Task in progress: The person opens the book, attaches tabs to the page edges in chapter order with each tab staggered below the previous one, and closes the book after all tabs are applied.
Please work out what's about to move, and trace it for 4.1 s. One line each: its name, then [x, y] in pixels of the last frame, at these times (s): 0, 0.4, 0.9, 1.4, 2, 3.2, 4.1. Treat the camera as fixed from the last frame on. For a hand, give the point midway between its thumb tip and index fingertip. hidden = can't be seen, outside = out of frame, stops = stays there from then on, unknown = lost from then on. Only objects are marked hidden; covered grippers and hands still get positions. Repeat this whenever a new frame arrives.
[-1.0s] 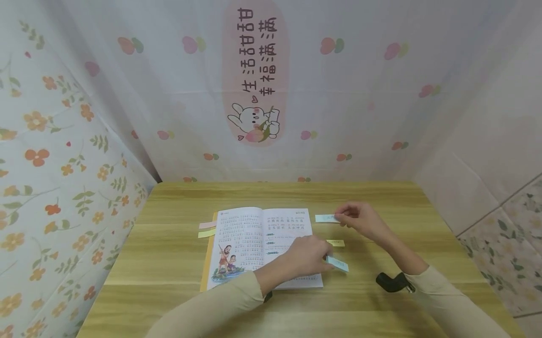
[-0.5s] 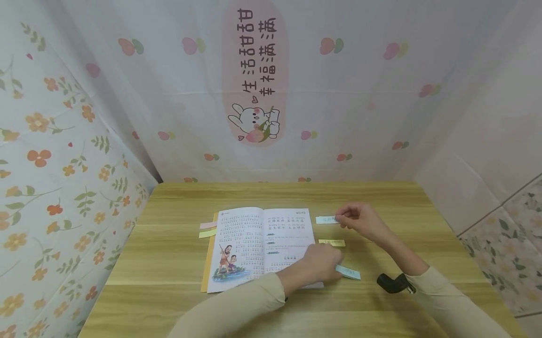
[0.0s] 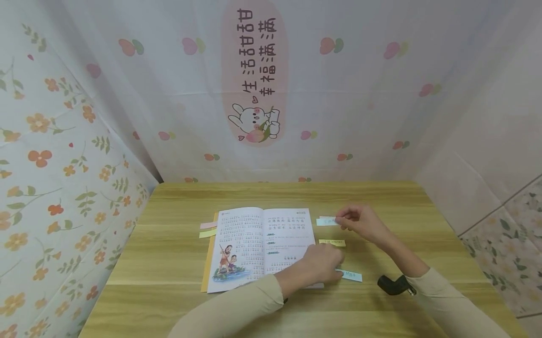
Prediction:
light blue paper tab: [329, 222] [327, 222] [323, 225] [319, 226] [317, 223] [318, 232] [323, 237]
left hand: [342, 273] [343, 258] [314, 226] [309, 226] [305, 225] [305, 234] [310, 239]
right hand: [340, 221] [339, 222] [335, 225] [327, 224] [324, 223] [328, 232] [330, 237]

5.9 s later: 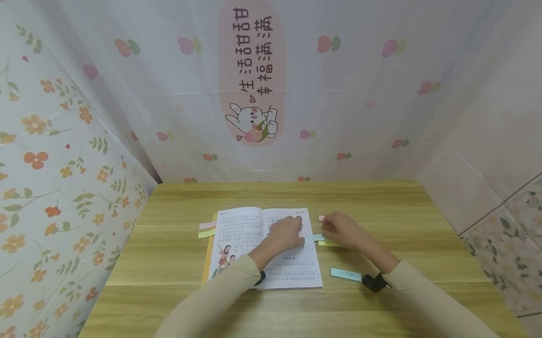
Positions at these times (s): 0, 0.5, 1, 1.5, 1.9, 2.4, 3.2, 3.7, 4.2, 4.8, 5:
left hand: [304, 237] [284, 249] [259, 260] [231, 255] [224, 245] [219, 245] [221, 251] [224, 257] stops
right hand: [326, 232] [315, 241] [309, 250] [310, 251] [310, 251] [308, 247] [304, 233] [300, 223] stops

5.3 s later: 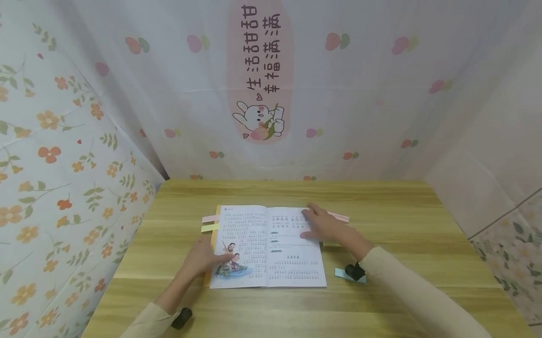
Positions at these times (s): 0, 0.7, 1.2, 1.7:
children's book with yellow cover: [266, 246] [269, 242] [285, 244] hidden
left hand: [226, 251] [235, 229] [281, 217] unknown
right hand: [305, 223] [318, 227] [338, 230] unknown

